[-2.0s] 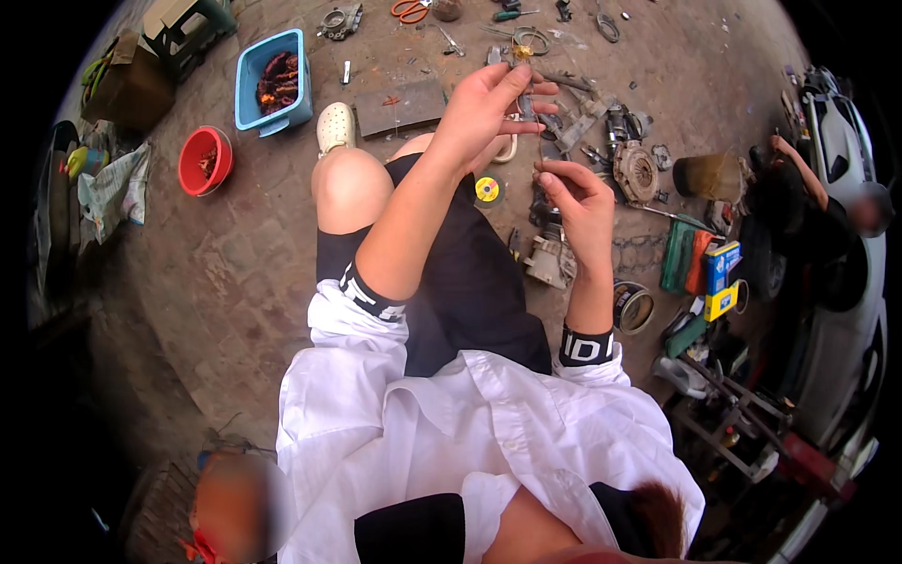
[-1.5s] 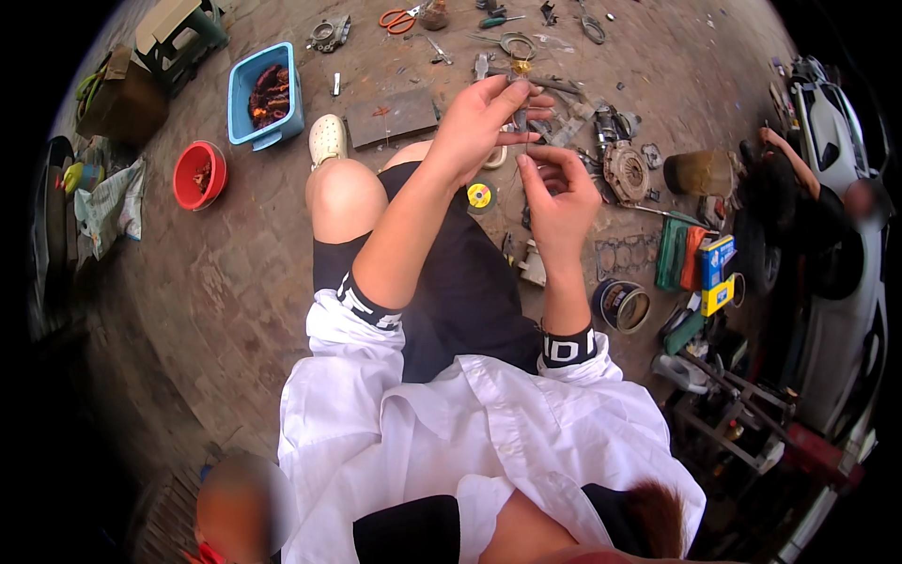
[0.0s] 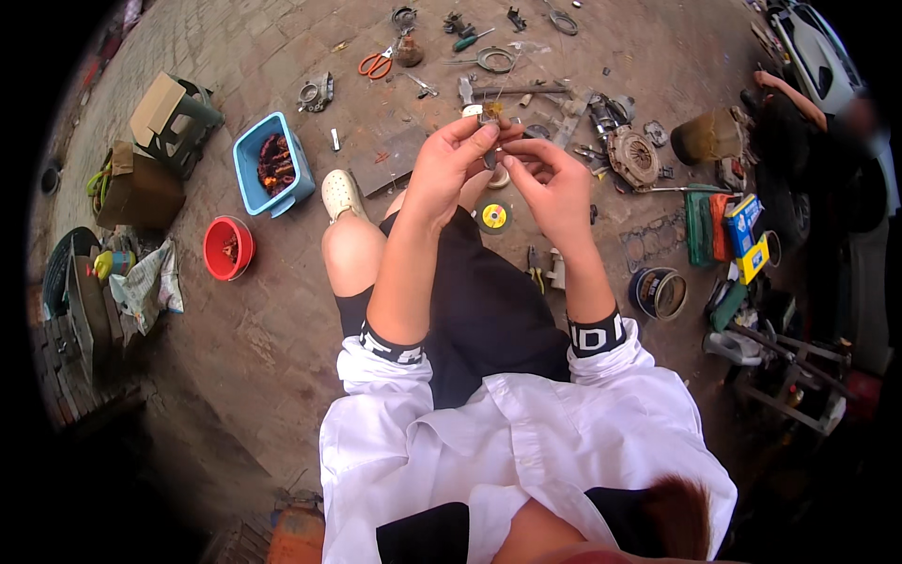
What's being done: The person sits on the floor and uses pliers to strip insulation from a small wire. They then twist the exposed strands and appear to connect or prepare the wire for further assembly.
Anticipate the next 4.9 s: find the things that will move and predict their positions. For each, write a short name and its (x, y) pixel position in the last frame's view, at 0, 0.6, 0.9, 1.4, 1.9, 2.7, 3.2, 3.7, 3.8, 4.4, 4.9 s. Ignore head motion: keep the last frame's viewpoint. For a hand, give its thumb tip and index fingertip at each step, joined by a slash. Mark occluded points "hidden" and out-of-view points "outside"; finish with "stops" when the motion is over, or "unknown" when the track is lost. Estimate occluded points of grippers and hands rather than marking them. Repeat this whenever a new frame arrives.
small metal coil component with yellow tip: (490, 134) (494, 135) (485, 135) (410, 110) (357, 132) (345, 97) (375, 127) (384, 128) (382, 128) (398, 125) (383, 133)
thin copper wire: (502, 149) (508, 158) (506, 159) (435, 198) (401, 153) (445, 143) (457, 140) (447, 144) (443, 163) (443, 159) (453, 139)
left hand: (491, 125)/(507, 122) (498, 144)/(501, 131) (487, 129)/(498, 129) (387, 90)/(418, 94) (331, 117)/(359, 118) (345, 99)/(366, 108) (355, 108)/(379, 115) (367, 107)/(387, 120) (367, 106)/(387, 118) (378, 102)/(403, 112) (358, 106)/(378, 112)
right hand: (511, 160)/(508, 151) (518, 169)/(506, 172) (512, 178)/(500, 181) (473, 175)/(464, 161) (498, 143)/(475, 167) (505, 139)/(488, 123) (504, 142)/(532, 110) (481, 149)/(475, 128) (470, 169)/(461, 144) (471, 150)/(460, 172) (495, 154)/(507, 132)

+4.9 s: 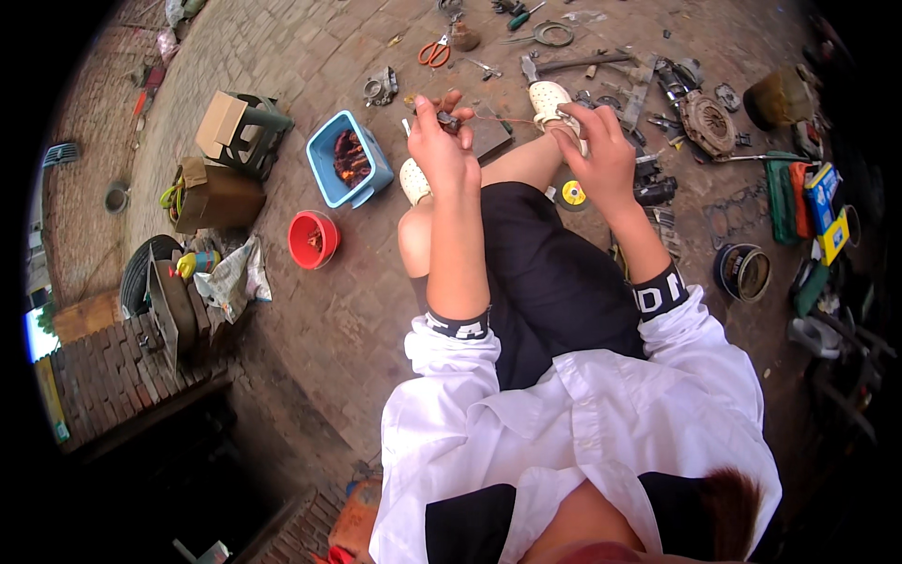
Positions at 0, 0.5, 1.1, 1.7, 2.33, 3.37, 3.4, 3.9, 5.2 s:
small metal coil component with yellow tip: (444, 121) (455, 118) (455, 118) (455, 115) (464, 117) (470, 119) (470, 119) (485, 118) (479, 114)
thin copper wire: (513, 120) (511, 144) (515, 137) (513, 137) (517, 132) (510, 126) (509, 127) (521, 139) (513, 138)
left hand: (414, 99)/(436, 102) (431, 93)/(451, 100) (428, 92)/(450, 99) (429, 88)/(452, 93) (444, 86)/(464, 96) (450, 88)/(467, 96) (449, 89)/(467, 96) (478, 85)/(492, 97) (468, 83)/(487, 92)
right hand: (558, 132)/(566, 108) (542, 170)/(550, 190) (581, 153)/(557, 134) (553, 156)/(550, 148) (539, 151)/(550, 150) (530, 136)/(534, 126) (528, 135)/(533, 126) (536, 141)/(533, 139) (528, 138)/(539, 174)

